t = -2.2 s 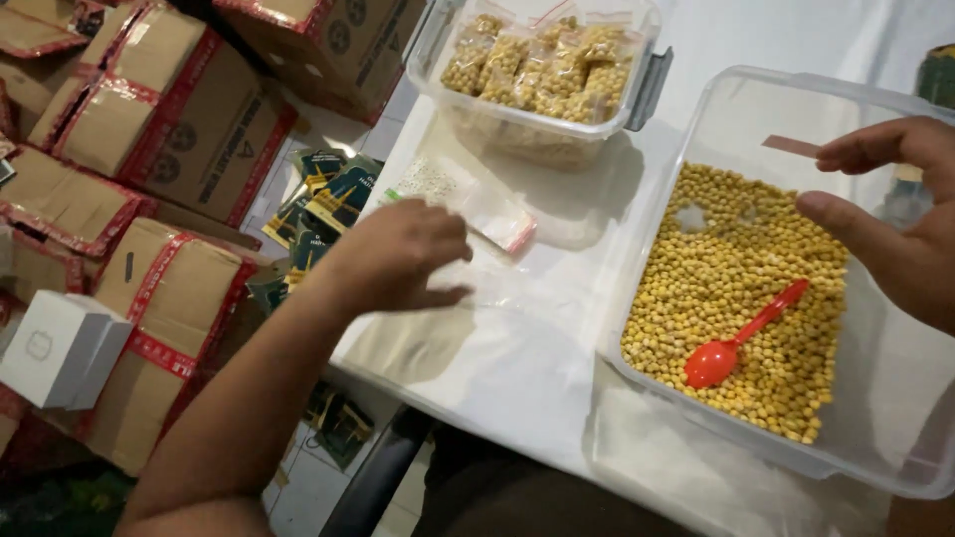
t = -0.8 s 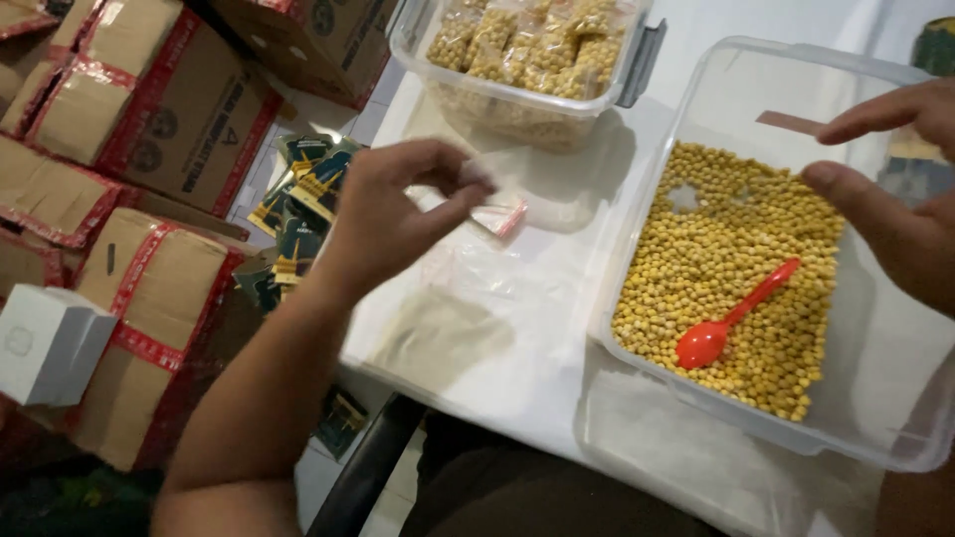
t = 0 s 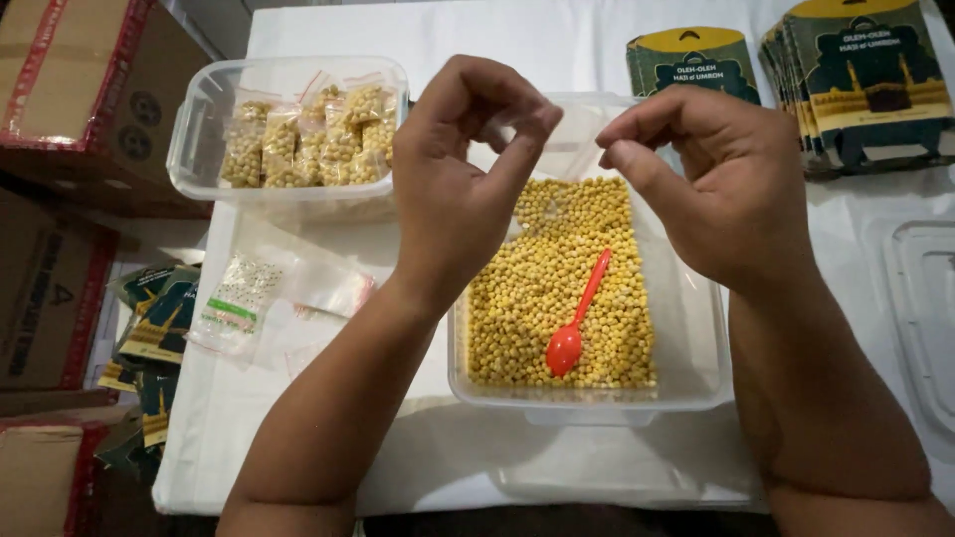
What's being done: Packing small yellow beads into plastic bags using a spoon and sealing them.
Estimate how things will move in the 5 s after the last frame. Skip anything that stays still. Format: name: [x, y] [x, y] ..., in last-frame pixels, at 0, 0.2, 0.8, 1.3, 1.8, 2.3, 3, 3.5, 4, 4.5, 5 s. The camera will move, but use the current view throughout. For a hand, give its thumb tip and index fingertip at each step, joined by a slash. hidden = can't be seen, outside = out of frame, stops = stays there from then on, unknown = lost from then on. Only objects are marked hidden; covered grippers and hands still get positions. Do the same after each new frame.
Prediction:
red plastic spoon: [577, 318] [577, 318] [577, 318] [577, 318] [577, 318] [577, 318] [577, 318] [577, 318] [579, 322] [566, 304] [558, 246]
small clear zip bag: [549, 131] [568, 141] [576, 140] [596, 132] [591, 150] [602, 165] [619, 187] [610, 186] [578, 163] stops
left hand: [555, 111]/[525, 111] [574, 134]/[547, 126] [555, 116]/[529, 121] [608, 160]/[586, 155] [589, 163]/[573, 183] [597, 185]/[583, 189] [632, 192]/[648, 138] [620, 195]/[623, 156] [599, 190]/[584, 136] [597, 194]/[579, 140] [603, 198]/[581, 143]
right hand: [614, 144]/[605, 136] [589, 177]/[595, 121] [602, 147]/[603, 146] [588, 158]/[611, 162] [598, 170]/[597, 181] [599, 192]/[615, 191] [619, 172]/[637, 196] [613, 176]/[634, 186] [613, 283]/[605, 293] [604, 283]/[614, 295] [588, 223]/[599, 253]

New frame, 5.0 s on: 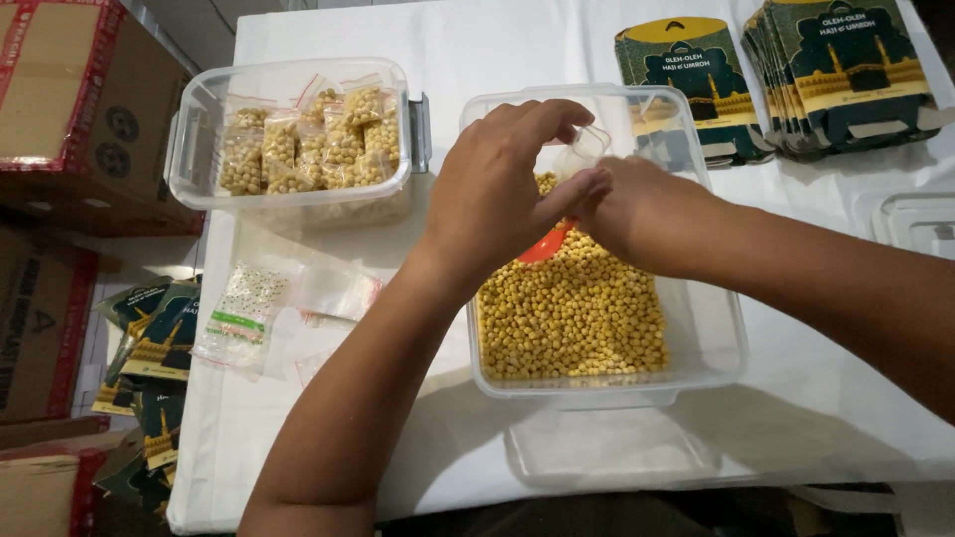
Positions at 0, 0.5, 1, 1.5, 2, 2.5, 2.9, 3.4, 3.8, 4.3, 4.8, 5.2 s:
red plastic spoon: [561, 231] [547, 327] [617, 264] [725, 150] [708, 142] [539, 281] [573, 336] [697, 192] [708, 158] [705, 160] [701, 181] [559, 334]
small clear zip bag: [582, 151] [581, 147] [573, 155] [581, 182] [585, 189] [571, 139] [568, 140] [575, 173] [581, 189] [581, 192] [576, 159] [590, 140]
left hand: [610, 177]/[586, 124] [602, 173]/[584, 121] [600, 181]/[582, 129] [612, 209]/[600, 153] [613, 211]/[607, 160] [595, 165]/[580, 108] [596, 160]/[581, 106] [609, 195]/[597, 143] [614, 214]/[604, 160] [611, 218]/[607, 162] [602, 186]/[596, 131] [606, 170]/[586, 113]
right hand: [590, 206]/[603, 236] [560, 321]/[568, 325] [639, 269]/[632, 265] [753, 152]/[743, 136] [730, 135]/[728, 124] [607, 293]/[556, 269] [598, 326]/[601, 338] [717, 194]/[707, 196] [727, 157]/[718, 151] [729, 157]/[720, 149] [718, 183]/[713, 203] [592, 327]/[592, 335]

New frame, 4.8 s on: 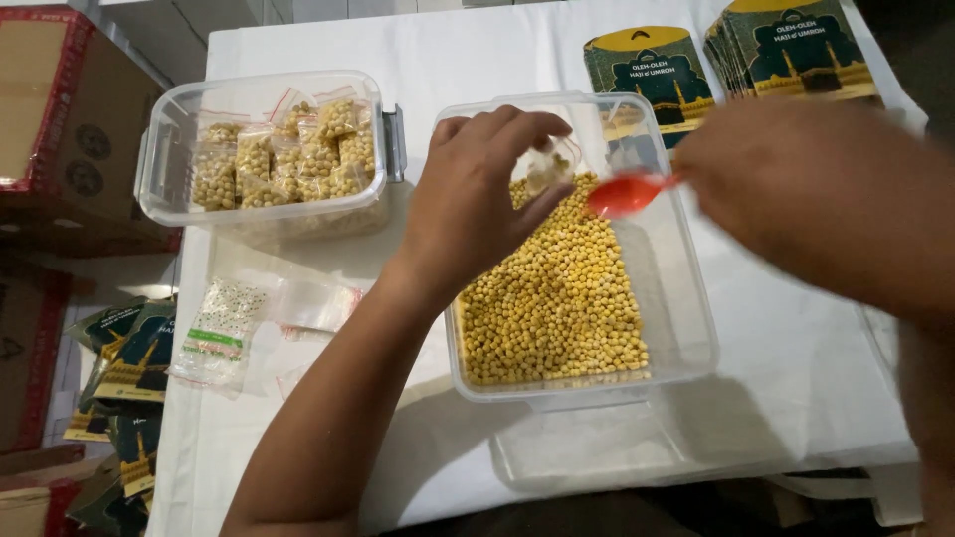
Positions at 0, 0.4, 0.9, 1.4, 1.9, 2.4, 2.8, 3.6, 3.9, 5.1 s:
red plastic spoon: [664, 182] [539, 336] [599, 265] [684, 194] [677, 162] [684, 160] [673, 159] [576, 271] [548, 340] [678, 139]
small clear zip bag: [546, 164] [558, 146] [526, 128] [548, 185] [556, 194] [556, 195] [559, 197] [529, 133] [531, 134] [548, 184]
left hand: [573, 190]/[564, 137] [575, 174]/[554, 120] [552, 141]/[526, 90] [583, 199]/[567, 149] [592, 221]/[578, 163] [593, 222]/[580, 163] [593, 223]/[582, 167] [543, 133]/[531, 88] [552, 146]/[540, 104] [578, 206]/[565, 155]
right hand: [682, 184]/[679, 203] [571, 328]/[572, 336] [609, 260]/[627, 274] [709, 194]/[699, 186] [699, 166]/[697, 156] [704, 157]/[702, 153] [692, 155]/[694, 154] [602, 280]/[583, 267] [587, 322]/[580, 345] [708, 127]/[738, 156]

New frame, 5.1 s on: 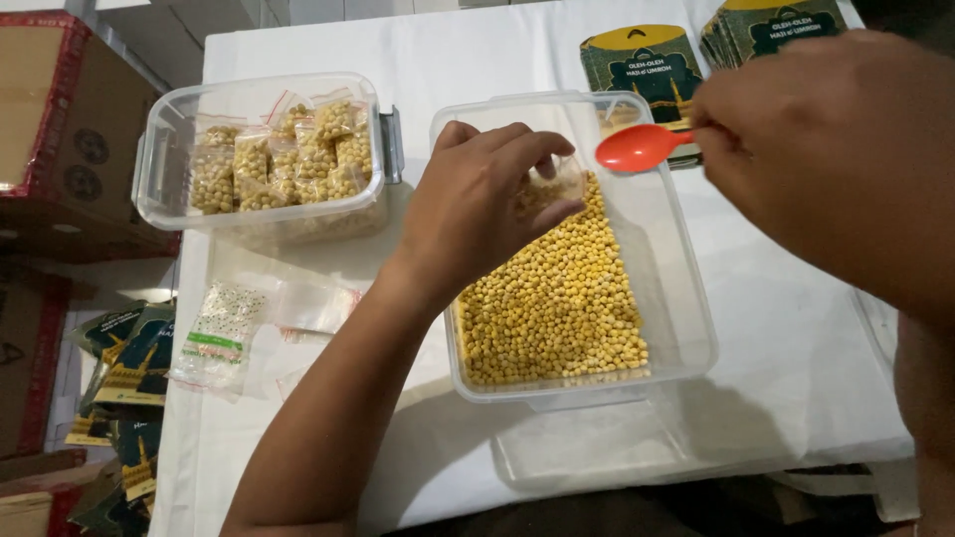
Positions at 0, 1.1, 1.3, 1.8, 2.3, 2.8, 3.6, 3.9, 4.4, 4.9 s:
red plastic spoon: [679, 139] [634, 234] [681, 191] [697, 157] [669, 151] [596, 262] [540, 310] stops
small clear zip bag: [549, 185] [541, 162] [552, 171] [549, 179] [552, 193] [553, 176] [555, 170] [563, 172] [566, 178] [568, 179]
left hand: [579, 206]/[566, 155] [569, 178]/[555, 128] [571, 175]/[559, 139] [578, 200]/[563, 152] [580, 212]/[565, 165] [578, 187]/[560, 148] [545, 145]/[539, 147] [546, 147]/[537, 154] [551, 156]/[544, 162] [558, 168]/[544, 165]
right hand: [709, 126]/[739, 155] [654, 235]/[648, 244] [703, 193]/[689, 190] [721, 148]/[716, 155] [692, 137]/[698, 142] [623, 253]/[620, 265] [573, 157]/[576, 133] [587, 140]/[586, 143] [580, 152]/[565, 151] [572, 161]/[574, 163]

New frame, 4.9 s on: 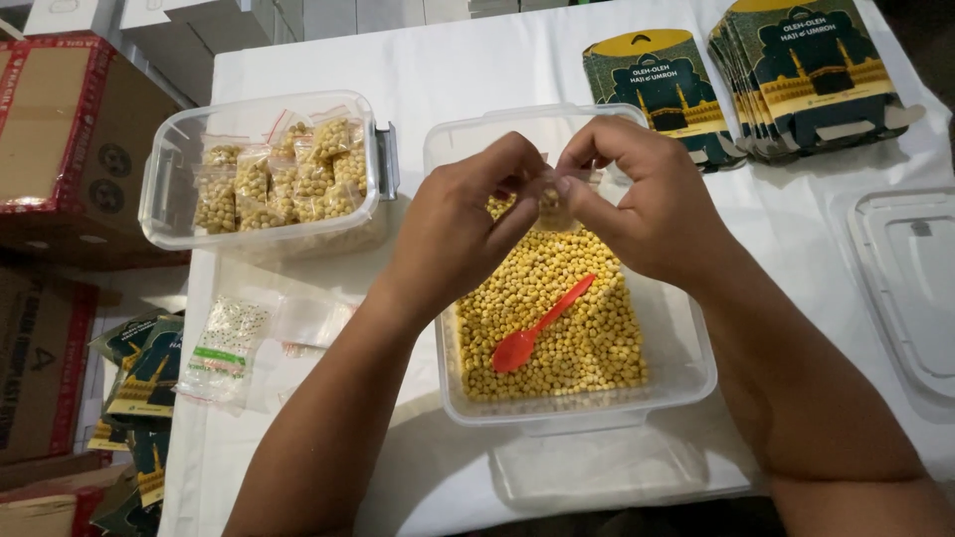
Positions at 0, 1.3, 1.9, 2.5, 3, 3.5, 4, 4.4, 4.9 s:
small clear zip bag: [558, 200] [223, 207] hidden hidden hidden hidden hidden hidden hidden
small clear zip bag: hidden hidden hidden [330, 415] [260, 397] [543, 156] [588, 134] [571, 137] [558, 154]
left hand: [546, 190]/[533, 186] [249, 194]/[264, 176] [265, 266]/[253, 237] [306, 448]/[316, 434] [256, 404]/[241, 412] [509, 193]/[525, 142] [558, 146]/[542, 126] [587, 169]/[570, 164] [558, 150]/[562, 153]
right hand: [561, 181]/[565, 183] [548, 197]/[546, 172] [538, 205]/[537, 181] unknown

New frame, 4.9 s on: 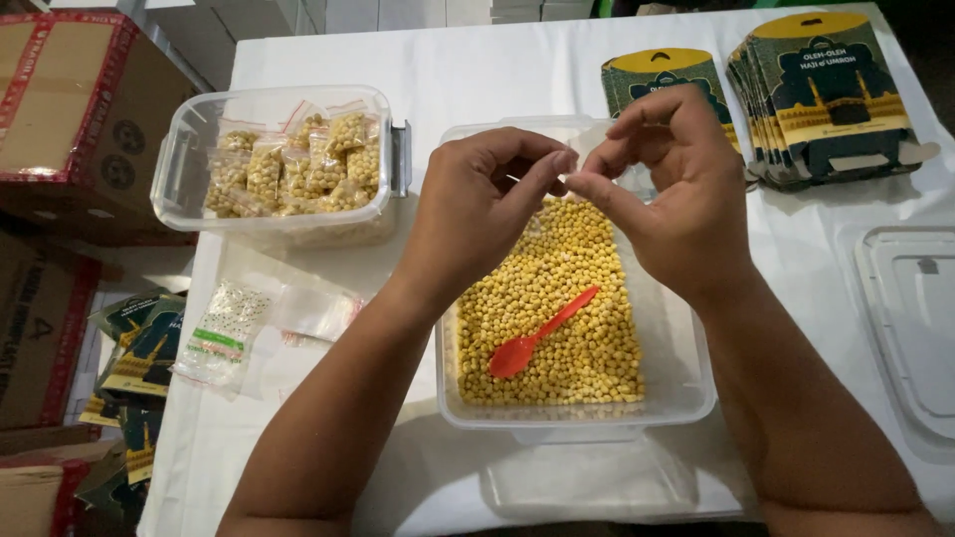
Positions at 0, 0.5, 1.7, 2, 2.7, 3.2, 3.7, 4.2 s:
red plastic spoon: [540, 334] [540, 334] [540, 334] [540, 334] [540, 334] [540, 334] [549, 346] [521, 365]
small clear zip bag: [571, 164] [571, 160] [569, 167] [568, 169] [593, 182] [571, 170] [559, 168] [552, 161]
left hand: [572, 160]/[575, 163] [566, 165]/[566, 168] [562, 194]/[544, 200] [581, 196]/[576, 148] [600, 208]/[606, 146] [582, 195]/[577, 138] [575, 187]/[560, 138] [568, 179]/[558, 129]
right hand: [569, 175]/[616, 136] [581, 168]/[581, 173] [571, 199]/[582, 215] [580, 186]/[579, 198] [586, 171]/[610, 201] [633, 161]/[627, 189] [581, 306]/[576, 322] [539, 348]/[547, 366]

